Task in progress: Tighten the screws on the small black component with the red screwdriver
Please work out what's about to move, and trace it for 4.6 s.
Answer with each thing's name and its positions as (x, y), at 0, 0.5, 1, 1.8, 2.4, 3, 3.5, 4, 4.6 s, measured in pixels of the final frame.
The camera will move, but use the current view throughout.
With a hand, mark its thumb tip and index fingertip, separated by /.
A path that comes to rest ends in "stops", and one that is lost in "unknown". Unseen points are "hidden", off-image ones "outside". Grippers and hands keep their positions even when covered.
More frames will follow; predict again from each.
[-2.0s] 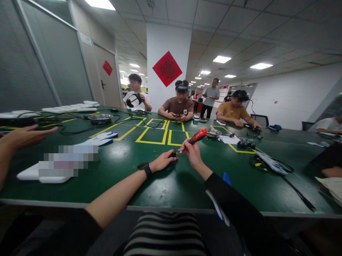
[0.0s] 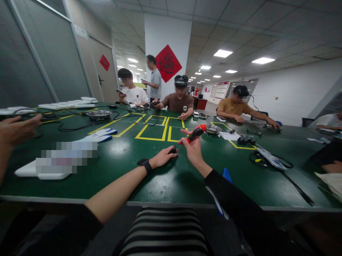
red and black screwdriver: (193, 136) (193, 135) (191, 133) (193, 137) (205, 137) (194, 143) (188, 143) (183, 143) (179, 144)
left hand: (176, 155)/(179, 152) (176, 155)/(179, 152) (176, 155)/(179, 152) (176, 155)/(179, 152) (177, 160)/(179, 151) (158, 141)/(158, 140) (156, 143)/(153, 144) stops
right hand: (184, 139)/(188, 133) (186, 139)/(187, 133) (185, 140)/(188, 130) (184, 139)/(185, 141) (196, 135)/(195, 140) (191, 140)/(193, 145) (189, 139)/(188, 143) (189, 141)/(189, 144) (187, 140)/(183, 144)

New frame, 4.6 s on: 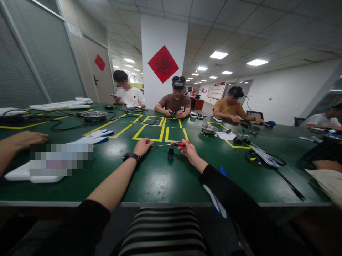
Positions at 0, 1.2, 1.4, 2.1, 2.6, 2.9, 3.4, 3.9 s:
red and black screwdriver: (176, 144) (176, 145) (174, 150) (177, 153) (177, 153) (177, 153) (177, 153) hidden
left hand: (153, 142)/(152, 145) (153, 140)/(153, 143) (153, 138)/(155, 143) (170, 149)/(171, 149) (174, 152)/(172, 144) (174, 156)/(172, 149) (173, 157)/(172, 146) (173, 157)/(169, 152)
right hand: (183, 140)/(181, 144) (179, 148)/(179, 145) (177, 154)/(179, 149) (174, 149)/(174, 148) (177, 144)/(177, 144) (176, 148)/(177, 147) (175, 149)/(176, 149) (174, 153)/(174, 153)

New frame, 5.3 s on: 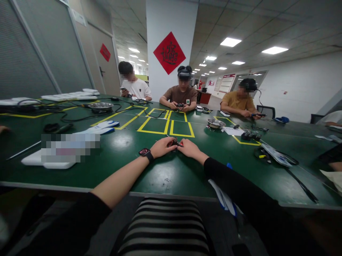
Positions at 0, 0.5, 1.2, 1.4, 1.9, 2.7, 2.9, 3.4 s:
red and black screwdriver: (180, 144) (193, 130) (196, 133) (192, 130) (190, 132) (195, 127) (196, 128) (196, 124)
left hand: (177, 146)/(175, 145) (179, 144)/(180, 142) (181, 147)/(179, 145) (182, 151)/(179, 144) (182, 151)/(181, 139) (182, 149)/(181, 145) stops
right hand: (178, 146)/(182, 145) (197, 132)/(198, 134) (201, 126)/(198, 129) (199, 126)/(196, 126) (190, 130)/(188, 130) (190, 132)/(189, 129) (190, 132)/(189, 129) (190, 130)/(191, 126)

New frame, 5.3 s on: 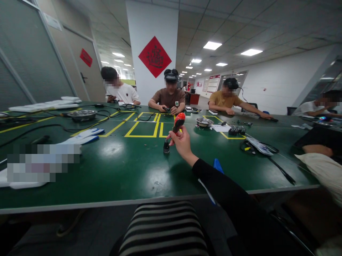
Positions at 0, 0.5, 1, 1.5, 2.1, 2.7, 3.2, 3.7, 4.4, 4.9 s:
right hand: (171, 132)/(175, 130) (171, 132)/(175, 129) (173, 131)/(176, 129) (173, 132)/(176, 129) (173, 132)/(176, 130) (174, 131)/(177, 128) (173, 130)/(178, 129) (178, 128)/(177, 125) (177, 129)/(174, 126) (173, 130)/(178, 129)

